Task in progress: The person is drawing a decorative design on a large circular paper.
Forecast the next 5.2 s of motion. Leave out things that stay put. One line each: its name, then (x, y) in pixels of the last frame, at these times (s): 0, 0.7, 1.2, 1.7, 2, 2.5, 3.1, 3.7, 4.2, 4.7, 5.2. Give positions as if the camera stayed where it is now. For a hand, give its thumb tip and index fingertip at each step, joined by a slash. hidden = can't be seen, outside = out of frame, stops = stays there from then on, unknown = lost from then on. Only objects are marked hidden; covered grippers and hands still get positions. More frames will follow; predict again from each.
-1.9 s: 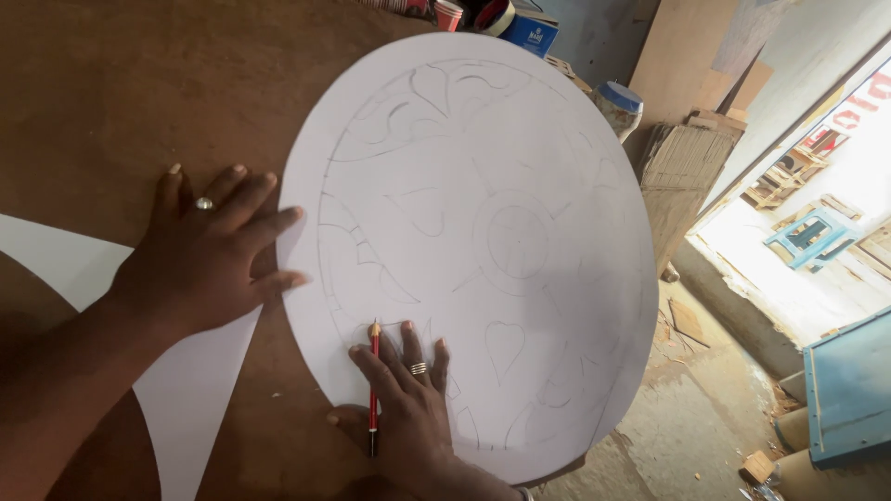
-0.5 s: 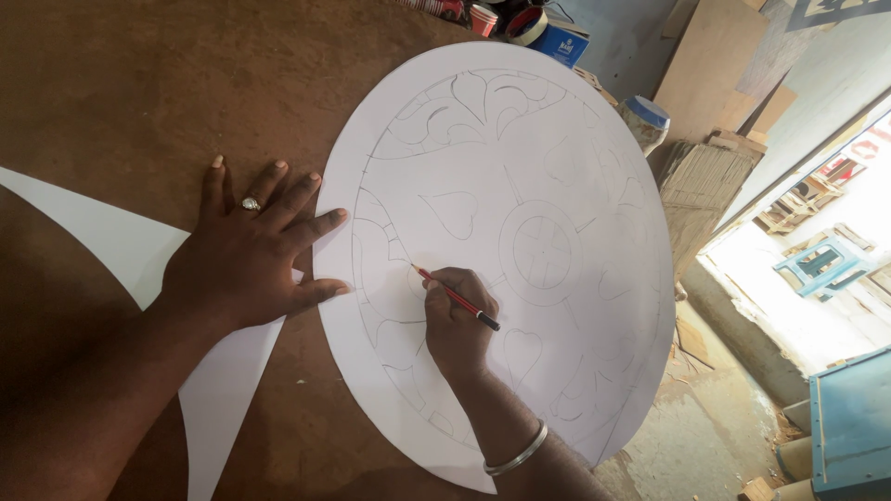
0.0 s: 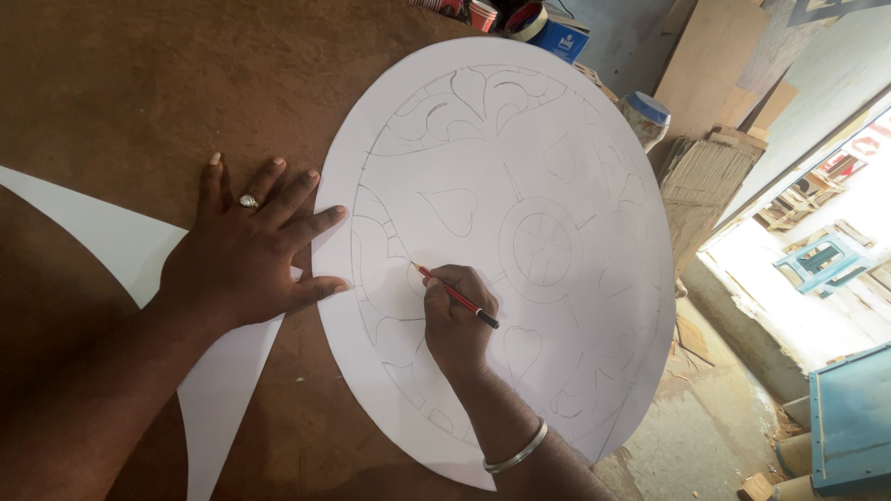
red pencil with black end: (455, 295) (452, 293) (450, 292) (447, 290) (444, 289) (440, 289) (436, 290) (431, 291) (431, 294) (433, 296) (437, 299)
right hand: (437, 279)/(433, 278) (435, 277)/(432, 276) (432, 276)/(428, 274) (428, 274)/(424, 272) (424, 275)/(421, 271) (418, 276)/(416, 272) (414, 278)/(412, 273) (409, 282)/(405, 276) (406, 284)/(405, 283) (410, 290)/(405, 291) (416, 295)/(411, 297)

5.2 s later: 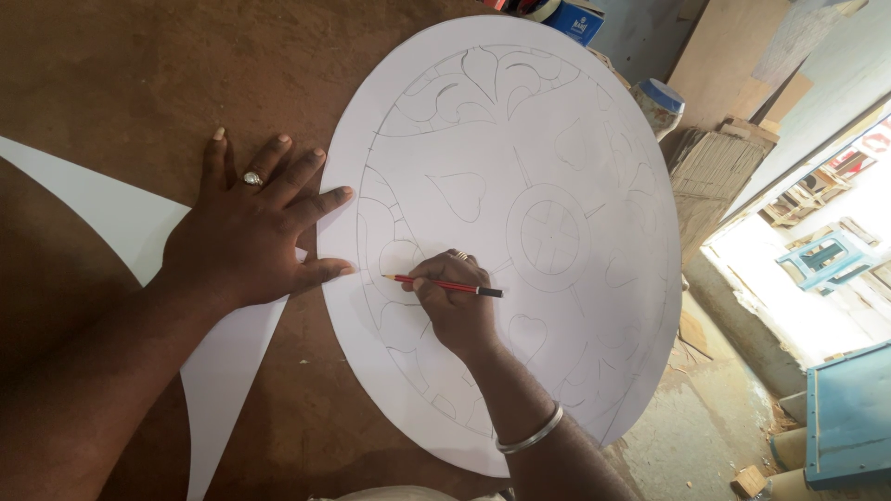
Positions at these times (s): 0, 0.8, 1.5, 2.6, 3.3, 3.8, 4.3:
right hand: (422, 279)/(416, 281) (437, 290)/(429, 292) (434, 289)/(425, 291) (418, 276)/(413, 277) (418, 263)/(415, 261) (425, 258)/(420, 253) (424, 257)/(420, 253)

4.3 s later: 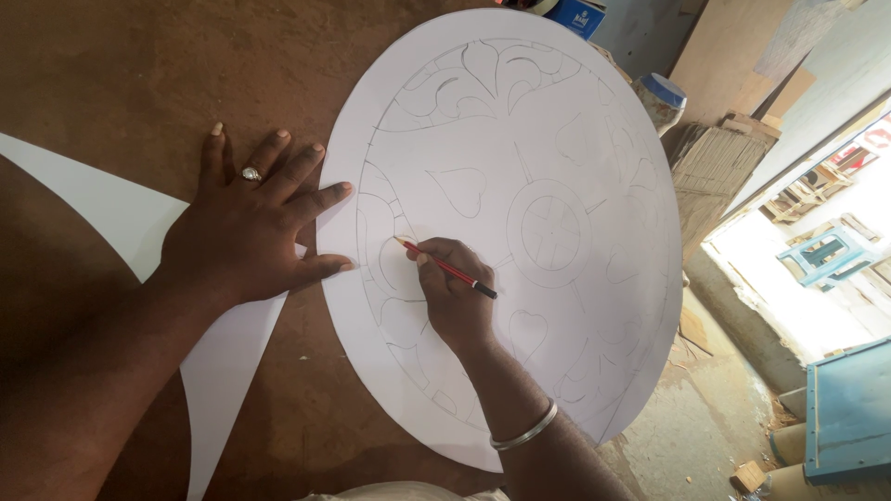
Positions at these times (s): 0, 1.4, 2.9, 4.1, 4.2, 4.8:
red pencil with black end: (445, 267) (446, 279) (481, 380) (473, 267) stops
large circular white paper with drawn design: (511, 237) (511, 237) (514, 265) (523, 280) stops
right hand: (424, 255)/(421, 251) (427, 277)/(420, 280) (445, 401)/(456, 355) (447, 262)/(443, 261) (453, 267)/(446, 267) (450, 275)/(447, 278)

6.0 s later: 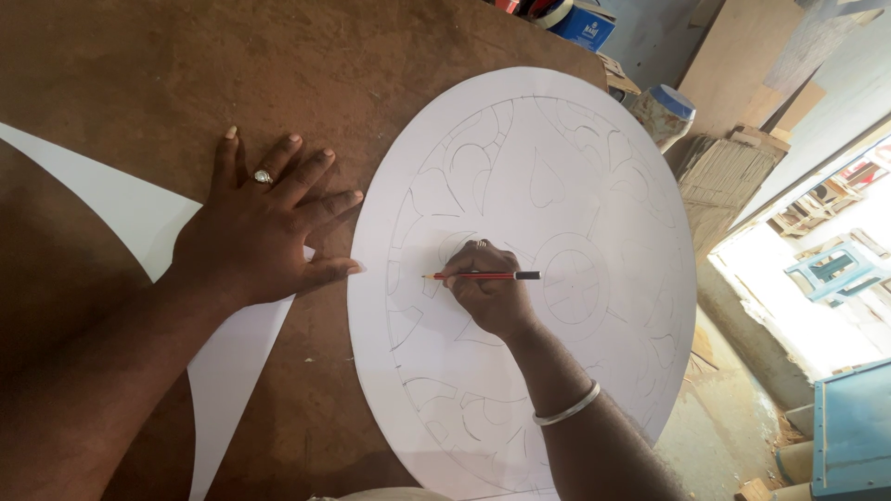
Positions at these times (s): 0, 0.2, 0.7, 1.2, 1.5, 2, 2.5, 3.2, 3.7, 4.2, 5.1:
red pencil with black end: (480, 276) (480, 276) (476, 274) (473, 272) (471, 272) (469, 270) (469, 267) (472, 260) stops
right hand: (454, 277)/(450, 279) (452, 277)/(448, 279) (447, 278)/(443, 277) (444, 275)/(440, 273) (444, 273)/(439, 271) (442, 267)/(439, 264) (438, 263)/(439, 262) (444, 251)/(444, 247) (447, 248)/(448, 243) (454, 245)/(452, 239) (447, 247)/(447, 244)

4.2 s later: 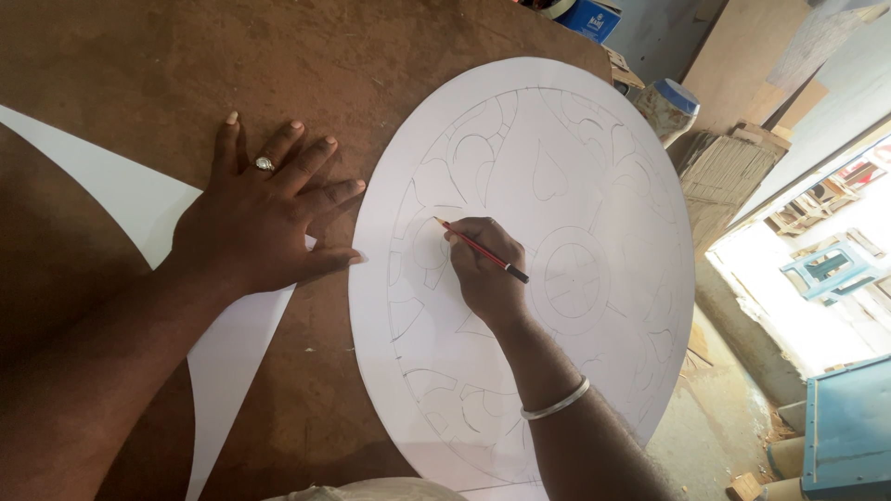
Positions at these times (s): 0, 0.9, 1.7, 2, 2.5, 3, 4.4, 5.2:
right hand: (457, 236)/(455, 230) (450, 238)/(450, 235) (439, 247)/(439, 247) (443, 252)/(441, 252) (448, 258)/(444, 257) (455, 261)/(449, 260) (450, 258)/(444, 259) (442, 243)/(442, 241)

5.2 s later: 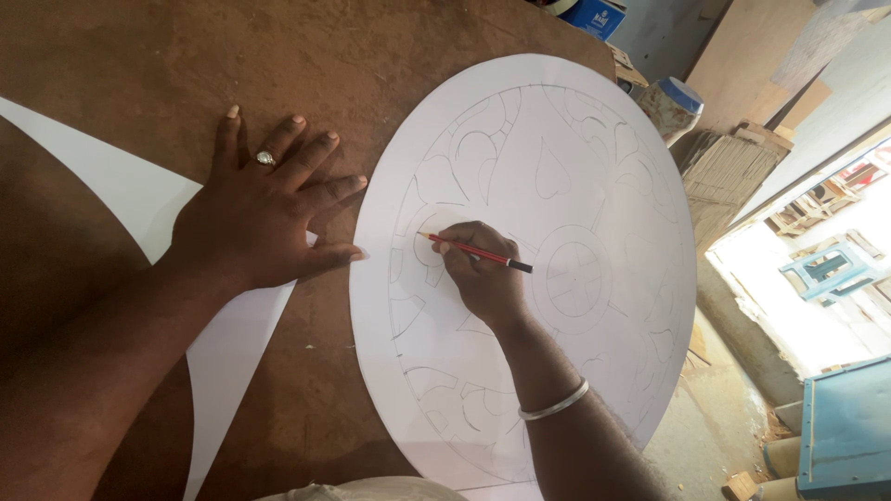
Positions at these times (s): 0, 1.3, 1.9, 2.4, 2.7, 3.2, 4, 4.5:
red pencil with black end: (475, 250) (462, 269) (461, 268) (459, 264) (463, 266) (438, 327) (472, 250) (466, 249)
right hand: (445, 244)/(445, 242) (430, 261)/(430, 259) (431, 257)/(431, 255) (430, 255)/(430, 253) (432, 255)/(432, 254) (409, 311)/(409, 307) (453, 232)/(448, 225) (450, 232)/(445, 226)

